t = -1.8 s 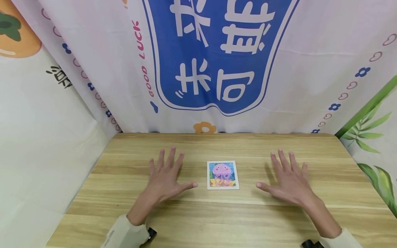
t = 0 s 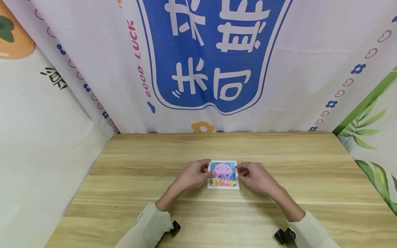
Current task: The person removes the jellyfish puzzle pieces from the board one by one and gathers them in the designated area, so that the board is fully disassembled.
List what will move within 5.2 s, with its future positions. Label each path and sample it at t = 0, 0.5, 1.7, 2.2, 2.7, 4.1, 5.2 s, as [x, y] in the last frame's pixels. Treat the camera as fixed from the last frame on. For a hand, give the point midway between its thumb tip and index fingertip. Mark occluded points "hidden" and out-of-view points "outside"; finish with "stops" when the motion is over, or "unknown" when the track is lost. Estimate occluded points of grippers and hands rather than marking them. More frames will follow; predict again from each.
left hand: [207, 167] [209, 168] [206, 178] [207, 178] [207, 182] stops
right hand: [231, 173] [232, 174] [220, 166] [213, 165] [211, 166] stops

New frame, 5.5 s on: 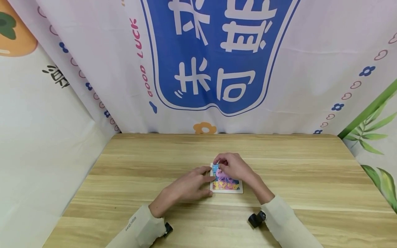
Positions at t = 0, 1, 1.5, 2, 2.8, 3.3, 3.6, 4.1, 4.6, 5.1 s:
blue and pink corner puzzle piece: [216, 169] [221, 168] [234, 169] [245, 169] [246, 166] [247, 163] [246, 164] [247, 163] [246, 164] hidden
right hand: [211, 165] [217, 164] [228, 164] [239, 165] [240, 162] [240, 160] [240, 161] [241, 161] [239, 161] [230, 163]

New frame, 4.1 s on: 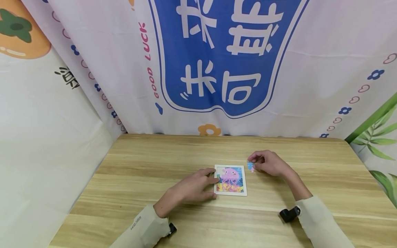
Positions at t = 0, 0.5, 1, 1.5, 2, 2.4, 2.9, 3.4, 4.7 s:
right hand: [245, 164] [244, 164] [234, 165] [227, 168] [225, 169] [225, 171] [224, 172] [223, 173] [224, 169]

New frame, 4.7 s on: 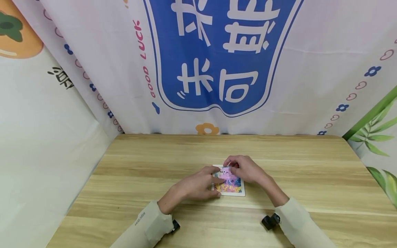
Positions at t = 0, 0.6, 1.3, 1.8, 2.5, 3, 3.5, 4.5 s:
pink jellyfish face puzzle piece: [226, 171] [227, 171] [234, 171] [249, 169] [262, 170] [263, 166] stops
right hand: [222, 168] [222, 166] [229, 167] [242, 166] [256, 166] [258, 163] [256, 161] [253, 163]

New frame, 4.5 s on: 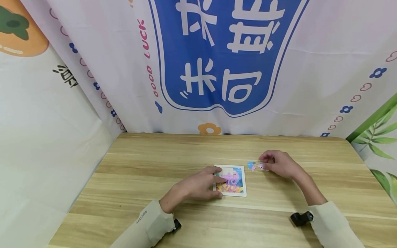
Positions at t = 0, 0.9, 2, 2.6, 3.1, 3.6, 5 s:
left hand: [219, 188] [228, 186] [228, 187] unknown
right hand: [255, 163] [234, 169] [231, 172] [231, 172] [230, 171] [231, 171] [231, 168]

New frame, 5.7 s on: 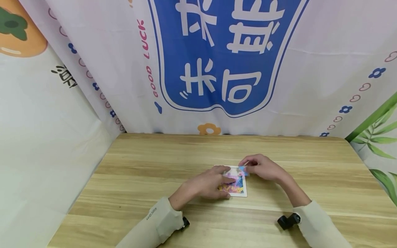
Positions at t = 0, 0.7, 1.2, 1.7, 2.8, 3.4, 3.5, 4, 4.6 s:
blue corner puzzle piece with pink tab: [243, 171] [265, 169] [278, 170] [277, 169] stops
right hand: [236, 167] [258, 166] [270, 166] [269, 167] [268, 165] [269, 166] [269, 166] [265, 165] [249, 165]

